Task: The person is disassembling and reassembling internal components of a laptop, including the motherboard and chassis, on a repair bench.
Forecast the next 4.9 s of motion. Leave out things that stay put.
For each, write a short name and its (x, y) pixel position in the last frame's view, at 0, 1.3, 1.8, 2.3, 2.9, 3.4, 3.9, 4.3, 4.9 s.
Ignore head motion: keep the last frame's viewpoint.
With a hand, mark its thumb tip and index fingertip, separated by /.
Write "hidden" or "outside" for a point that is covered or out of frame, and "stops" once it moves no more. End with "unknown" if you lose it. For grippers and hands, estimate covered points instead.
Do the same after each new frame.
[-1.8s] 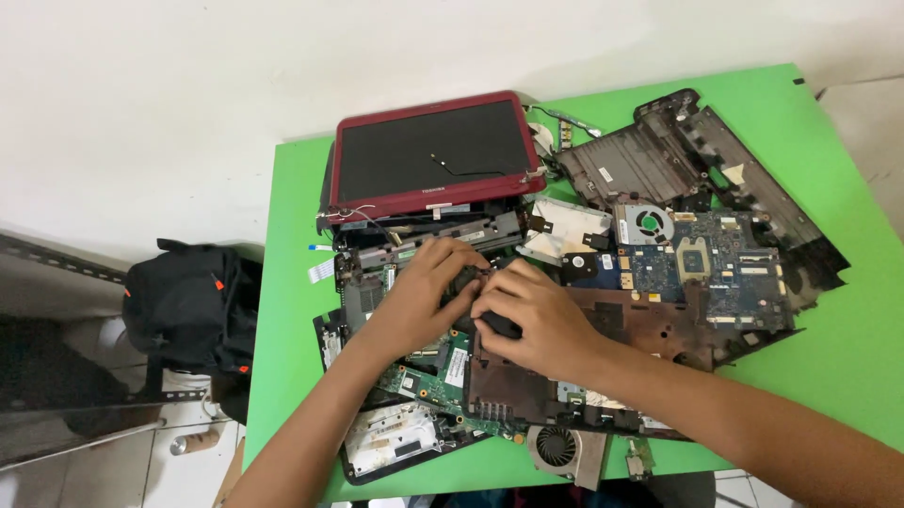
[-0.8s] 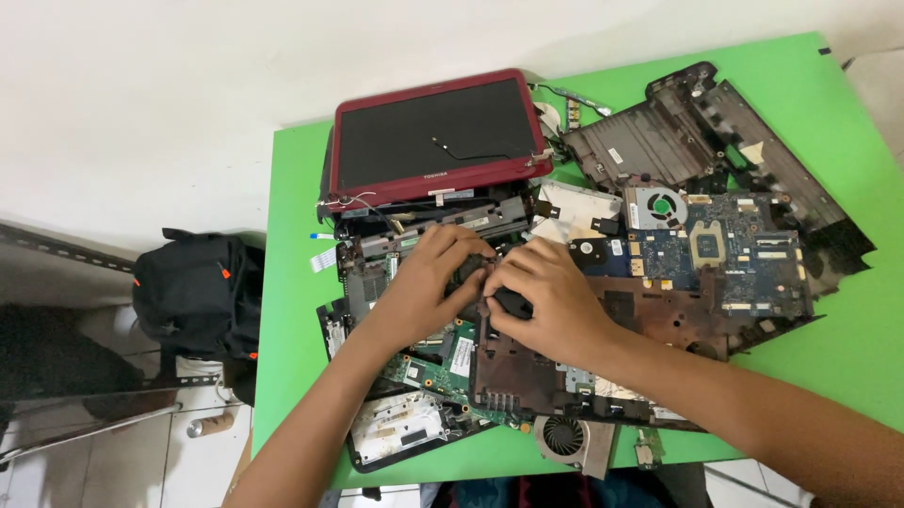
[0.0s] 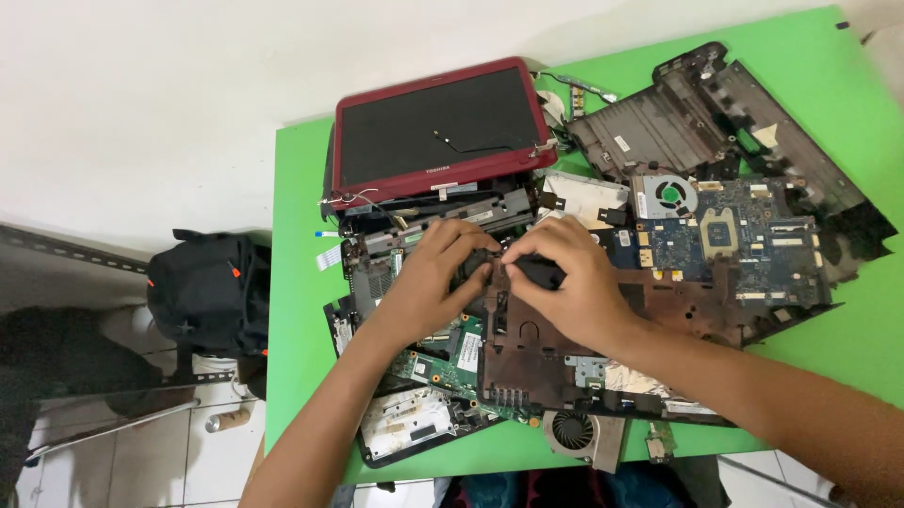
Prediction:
copper-brown laptop palmrest chassis: (610, 343) (611, 343) (609, 343) (617, 327) (626, 298) stops
black cleaning cloth: (538, 271) (513, 339) (514, 358) (514, 363) (520, 342) (524, 325) (525, 348) (522, 348) (524, 318)
left hand: (492, 268)/(498, 251) (491, 270)/(495, 253) (492, 272)/(497, 252) (480, 271)/(479, 264) (498, 279)/(510, 255) stops
right hand: (511, 265)/(507, 262) (488, 338)/(489, 333) (488, 362)/(492, 357) (501, 363)/(500, 366) (500, 306)/(497, 306) (502, 324)/(505, 322) (502, 343)/(504, 342) (504, 349)/(509, 349) (504, 314)/(508, 307)

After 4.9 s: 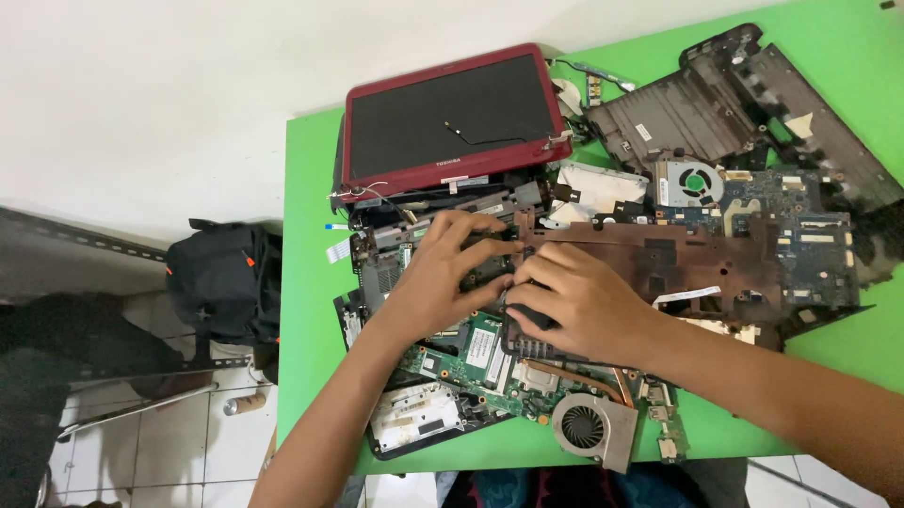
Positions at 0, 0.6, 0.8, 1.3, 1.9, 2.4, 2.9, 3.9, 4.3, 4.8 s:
copper-brown laptop palmrest chassis: (646, 301) (642, 300) (643, 298) (641, 299) (645, 301) (646, 297) (646, 298) (637, 309) (620, 306) (598, 308)
black cleaning cloth: (534, 315) (541, 329) (543, 340) (541, 321) (545, 332) (551, 333) (549, 330) (649, 178) (592, 222) (601, 203)
left hand: (509, 280)/(518, 253) (510, 279)/(519, 253) (511, 282)/(518, 254) (511, 281)/(518, 254) (512, 282)/(518, 256) (511, 282)/(517, 256) (510, 283)/(515, 257) (518, 278)/(523, 274) (499, 263)/(511, 251) (473, 247)/(477, 239)
right hand: (514, 310)/(518, 303) (517, 326)/(524, 321) (519, 339)/(525, 337) (518, 317)/(526, 311) (519, 331)/(523, 326) (527, 330)/(531, 322) (531, 327)/(529, 318) (668, 132)/(619, 146) (572, 221)/(557, 215) (600, 185)/(570, 185)

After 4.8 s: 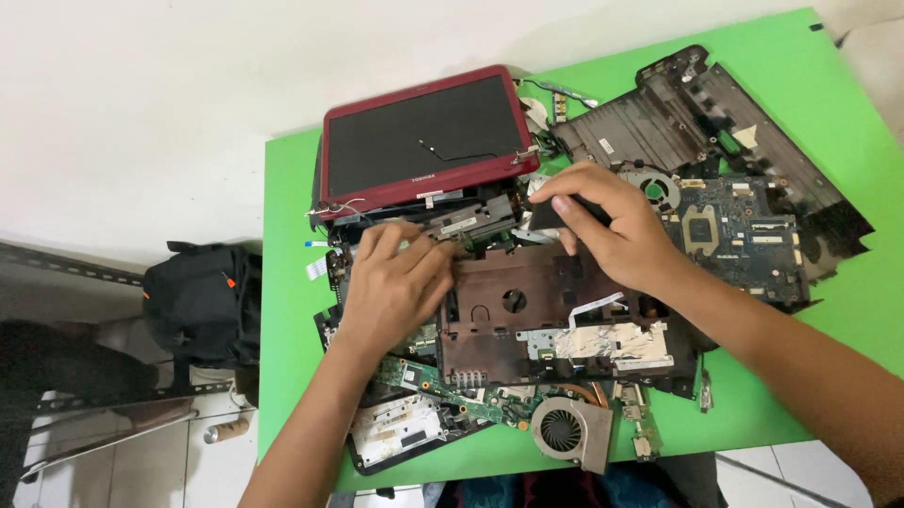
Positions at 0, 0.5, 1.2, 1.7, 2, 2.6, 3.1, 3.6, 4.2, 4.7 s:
copper-brown laptop palmrest chassis: (568, 313) (567, 298) stops
black cleaning cloth: (565, 213) (552, 223) (556, 238) (510, 324) (503, 338) (509, 329) (510, 346) (510, 321) (506, 338) (509, 344)
left hand: (448, 260)/(451, 252) (514, 329)/(506, 258) (496, 323)/(492, 269) (487, 309)/(496, 263) (475, 285)/(490, 265) stops
right hand: (563, 197)/(536, 197) (545, 228)/(522, 209) (544, 238)/(525, 220) (507, 337)/(478, 338) (494, 354)/(463, 335) (488, 338)/(477, 334) (488, 352)/(482, 355) (486, 328)/(475, 323) (490, 350)/(482, 349) (486, 354)/(483, 352)

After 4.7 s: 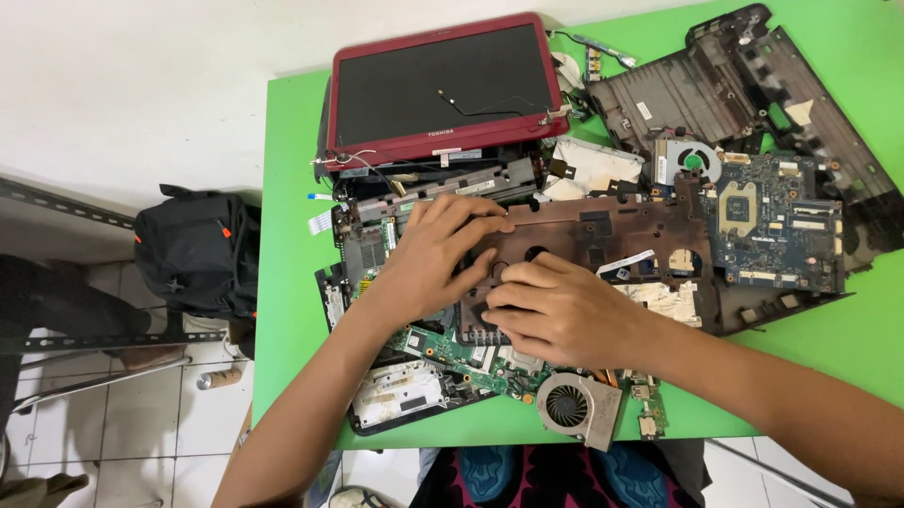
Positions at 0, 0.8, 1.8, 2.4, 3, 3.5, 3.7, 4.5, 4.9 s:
black cleaning cloth: (524, 316) (527, 311) (551, 327) (549, 337) (547, 313) (546, 308) (545, 312) (555, 336) (550, 326)
right hand: (500, 325)/(496, 323) (508, 307)/(499, 294) (521, 332)/(524, 333) (521, 332)/(521, 332) (521, 304)/(522, 302) (523, 300)/(516, 295) (521, 307)/(519, 301) (528, 334)/(525, 334) (524, 322)/(524, 320)

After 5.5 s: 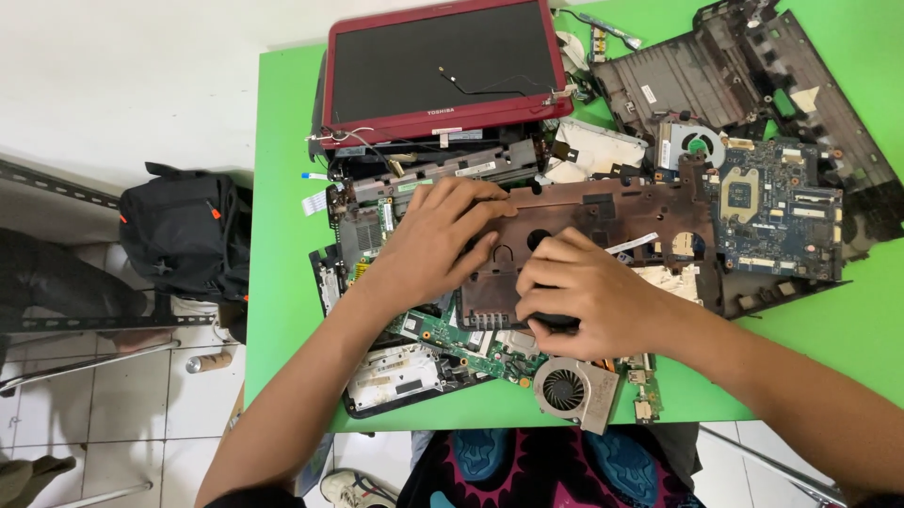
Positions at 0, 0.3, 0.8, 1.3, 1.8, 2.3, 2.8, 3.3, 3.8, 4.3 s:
black cleaning cloth: (555, 319) (553, 284) (555, 304) (571, 259) (556, 320) (556, 333) (606, 245) (612, 229) (622, 220) (618, 221)
left hand: (496, 236)/(508, 215) (496, 236)/(509, 213) (495, 236)/(509, 213) (497, 237)/(509, 213) (495, 236)/(510, 212) (497, 237)/(511, 212) (496, 237)/(511, 211) (523, 272)/(535, 272) (531, 284)/(535, 285) (530, 275)/(534, 283)
right hand: (528, 314)/(527, 316) (529, 275)/(529, 275) (530, 300)/(532, 299) (548, 246)/(536, 241) (528, 308)/(531, 309) (536, 318)/(534, 323) (577, 230)/(564, 232) (586, 209)/(575, 211) (602, 198)/(587, 203) (595, 201)/(582, 206)

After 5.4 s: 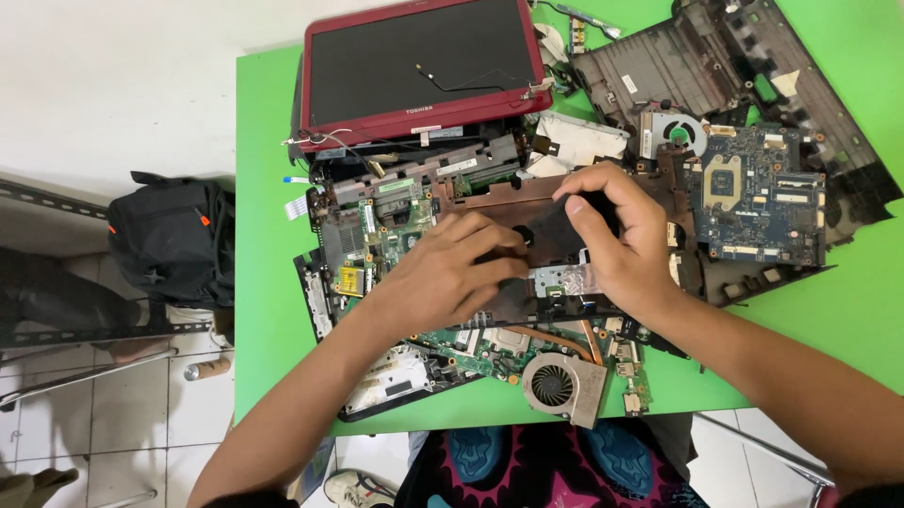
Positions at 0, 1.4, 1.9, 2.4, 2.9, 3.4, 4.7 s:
copper-brown laptop palmrest chassis: (569, 244) (569, 225) (566, 226) (562, 219) (539, 208) (551, 198) (553, 198)
black cleaning cloth: (596, 213) (749, 100) (616, 214) (579, 275) (590, 287) (596, 285) (565, 265)
left hand: (501, 274)/(519, 277) (532, 306)/(526, 247) (529, 293)/(526, 284) (527, 283)/(523, 272) (529, 292)/(524, 291) (450, 254)/(414, 214) (436, 207)/(439, 185)
right hand: (577, 191)/(559, 198) (743, 60)/(723, 71) (586, 227)/(554, 189) (558, 307)/(531, 227) (546, 303)/(541, 224) (554, 286)/(553, 219) (545, 251)/(525, 216)

